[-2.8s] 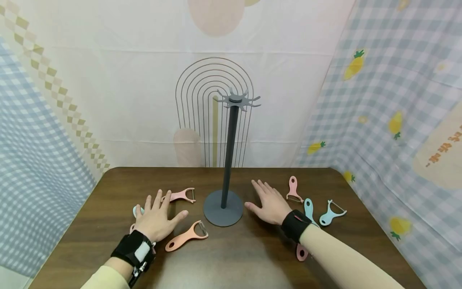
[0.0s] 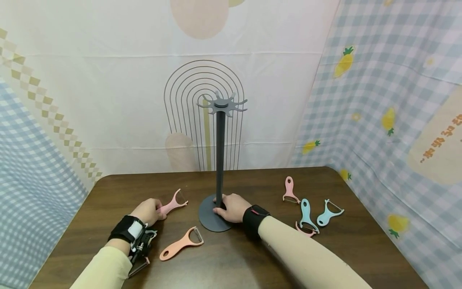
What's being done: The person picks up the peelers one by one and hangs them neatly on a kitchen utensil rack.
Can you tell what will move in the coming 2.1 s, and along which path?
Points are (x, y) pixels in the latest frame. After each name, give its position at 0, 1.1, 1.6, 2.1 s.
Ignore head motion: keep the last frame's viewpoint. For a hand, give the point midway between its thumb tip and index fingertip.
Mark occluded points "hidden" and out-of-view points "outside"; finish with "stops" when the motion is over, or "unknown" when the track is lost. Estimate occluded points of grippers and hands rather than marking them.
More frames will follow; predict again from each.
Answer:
pink peeler: (171, 206) (182, 171) (196, 131) (212, 114)
left hand: (165, 215) (185, 169) (199, 128) (214, 109)

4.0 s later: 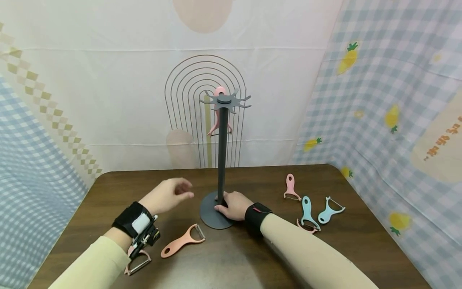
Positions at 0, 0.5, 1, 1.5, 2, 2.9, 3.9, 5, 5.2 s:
orange peeler: (183, 240) (183, 240) (184, 240) (184, 239) (184, 237) (183, 231) (175, 178) (187, 154) (192, 141)
left hand: (195, 191) (184, 232) (180, 241) (178, 246) (179, 246) (177, 234) (177, 180) (190, 154) (194, 143)

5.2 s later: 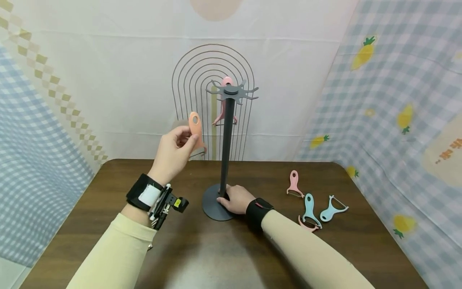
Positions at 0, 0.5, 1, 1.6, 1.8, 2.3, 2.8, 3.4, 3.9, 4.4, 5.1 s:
orange peeler: (197, 133) (205, 112) (209, 103) (209, 100) (210, 100) (212, 103) (214, 108) stops
left hand: (200, 135) (207, 115) (207, 104) (207, 101) (209, 100) (210, 105) (193, 143) (149, 200) (142, 209) (148, 205) (147, 204)

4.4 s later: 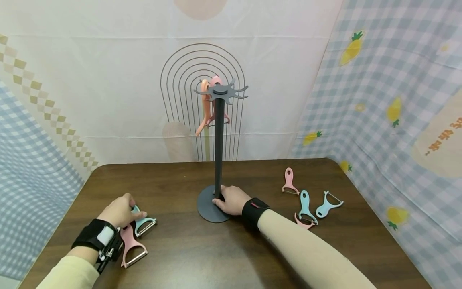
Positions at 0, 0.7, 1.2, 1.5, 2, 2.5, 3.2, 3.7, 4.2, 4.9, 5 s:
light blue peeler: (140, 219) (141, 215) (149, 212) (151, 215) (153, 209) (163, 182) (165, 167) (168, 152) (175, 136) (180, 127) (184, 124)
left hand: (141, 210) (141, 209) (150, 215) (152, 217) (155, 208) (165, 182) (167, 165) (169, 151) (175, 137) (181, 126) (184, 123)

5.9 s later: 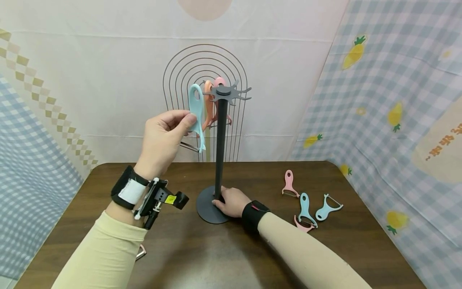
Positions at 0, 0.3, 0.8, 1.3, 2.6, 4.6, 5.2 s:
pink peeler: (141, 250) (141, 250) (141, 250) (141, 250) hidden hidden (147, 179)
left hand: (196, 116) (196, 115) (197, 116) (185, 132) unknown

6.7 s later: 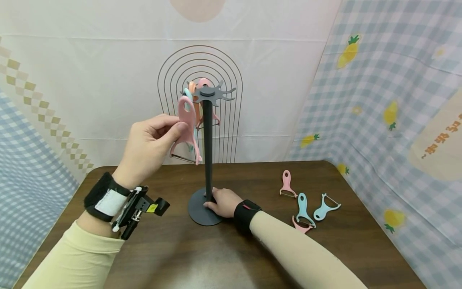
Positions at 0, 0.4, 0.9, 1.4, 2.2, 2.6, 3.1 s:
pink peeler: (188, 130) (190, 128) (193, 129) (201, 126) stops
pink peeler: (287, 184) (287, 184) (287, 184) (287, 184) (287, 177) (287, 174) (275, 174)
left hand: (189, 126) (191, 125) (190, 132) (182, 143) (208, 191) (220, 196) (219, 199)
right hand: (207, 199) (206, 199) (207, 200) (222, 191) (283, 179) (283, 185) (279, 182)

